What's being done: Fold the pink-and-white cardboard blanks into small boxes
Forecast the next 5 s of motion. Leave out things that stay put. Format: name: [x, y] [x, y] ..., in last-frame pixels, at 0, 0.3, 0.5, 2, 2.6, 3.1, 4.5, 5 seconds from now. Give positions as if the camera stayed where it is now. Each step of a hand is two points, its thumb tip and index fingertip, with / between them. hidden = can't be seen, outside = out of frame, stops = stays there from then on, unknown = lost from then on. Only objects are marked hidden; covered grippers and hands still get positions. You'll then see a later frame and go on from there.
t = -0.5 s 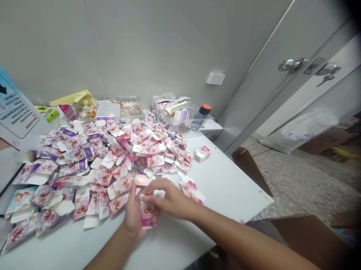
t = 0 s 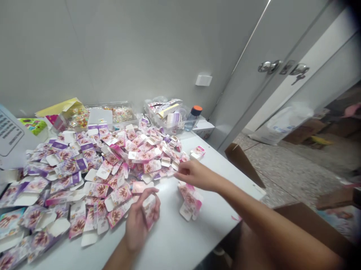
pink-and-white cardboard box: [149, 209] [148, 189] [133, 160] hidden hidden hidden hidden hidden
stack of flat pink-and-white blanks: [190, 201] [194, 204] [195, 210] [230, 234] [233, 224] [234, 234] stops
pink-and-white box blank: hidden hidden hidden [201, 241] [210, 244] outside outside hidden
left hand: [146, 197]/[156, 192] [157, 190]/[144, 170] [140, 161]/[122, 143] [200, 251]/[185, 229] [200, 258]/[200, 229] [192, 237]/outside [162, 241]/[181, 237] [154, 248]/[162, 241]
right hand: [175, 177]/[181, 181] [181, 183]/[185, 180] [183, 186]/[185, 181] [212, 230]/[219, 252] [217, 234]/[221, 252] [218, 233]/[208, 224] [197, 258]/[199, 253] [212, 251]/[197, 224]

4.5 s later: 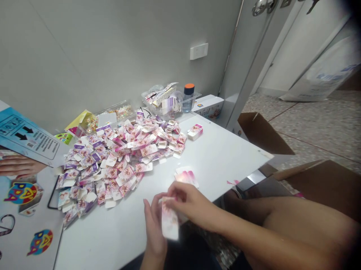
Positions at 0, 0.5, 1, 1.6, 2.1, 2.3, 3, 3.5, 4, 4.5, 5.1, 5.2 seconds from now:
pink-and-white box blank: hidden hidden [190, 181] [168, 222] [168, 227] [171, 234] [136, 212] hidden hidden hidden hidden hidden
pink-and-white box blank: hidden hidden hidden hidden hidden hidden hidden [190, 186] [159, 222] [168, 221] [169, 235] [170, 239]
left hand: [147, 197]/[166, 196] [145, 203]/[154, 201] [162, 201]/[170, 205] [153, 199]/[173, 202] [161, 212]/[165, 212] [150, 204]/[171, 204] [131, 192]/[136, 194] [122, 181]/[117, 178] unknown
right hand: [164, 202]/[169, 201] [197, 206]/[185, 188] [193, 195]/[192, 200] [170, 233]/[166, 217] [166, 222]/[163, 222] [166, 218]/[162, 217] [186, 203]/[180, 185] [186, 202]/[191, 192] [169, 261]/[168, 253] [169, 222]/[162, 213] [168, 220]/[156, 216] [165, 222]/[158, 228]

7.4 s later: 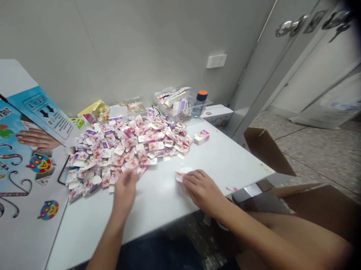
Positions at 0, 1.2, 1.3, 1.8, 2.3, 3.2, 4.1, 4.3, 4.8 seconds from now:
pink-and-white box blank: hidden hidden hidden hidden hidden hidden [160, 202] [163, 207] [169, 203]
left hand: [137, 170]/[137, 173] [160, 191]/[177, 210] [163, 192]/[171, 202] [156, 191]/[167, 210] [152, 187]/[172, 185] unknown
right hand: [187, 187]/[183, 190] [169, 204]/[175, 210] [172, 201]/[175, 205] [162, 208]/[161, 205] [162, 199]/[164, 202] [193, 193]/[186, 179] [170, 224]/[166, 230] [165, 221]/[159, 195] [170, 199]/[168, 188]

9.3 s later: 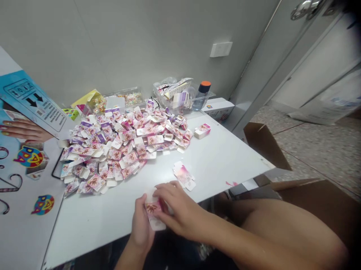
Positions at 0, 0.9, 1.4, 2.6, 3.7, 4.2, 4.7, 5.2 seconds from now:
pink-and-white box blank: [155, 211] [162, 220] [163, 219] [88, 165] hidden hidden hidden hidden
pink-and-white box blank: hidden hidden hidden hidden hidden [162, 186] [160, 207] [164, 203]
left hand: [148, 192]/[156, 191] [148, 188]/[167, 193] [150, 186]/[172, 189] [100, 161]/[90, 160] [147, 187]/[144, 180] [154, 171]/[171, 174] [150, 177]/[167, 182] [155, 179]/[175, 180]
right hand: [156, 214]/[153, 202] [158, 200]/[157, 205] [160, 203]/[160, 211] [177, 181]/[176, 169] unknown

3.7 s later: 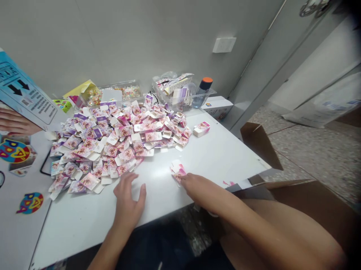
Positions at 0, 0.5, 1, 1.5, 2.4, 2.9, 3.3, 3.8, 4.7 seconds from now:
pink-and-white box blank: hidden [159, 186] [157, 208] [162, 204] [162, 213] [162, 199] [159, 206] [161, 207] [155, 202]
left hand: [144, 186]/[140, 179] [151, 170]/[169, 173] [148, 177]/[165, 181] [152, 178]/[174, 180] [162, 181]/[169, 198] [154, 181]/[159, 183] [155, 193]/[156, 196] [159, 192]/[161, 193] unknown

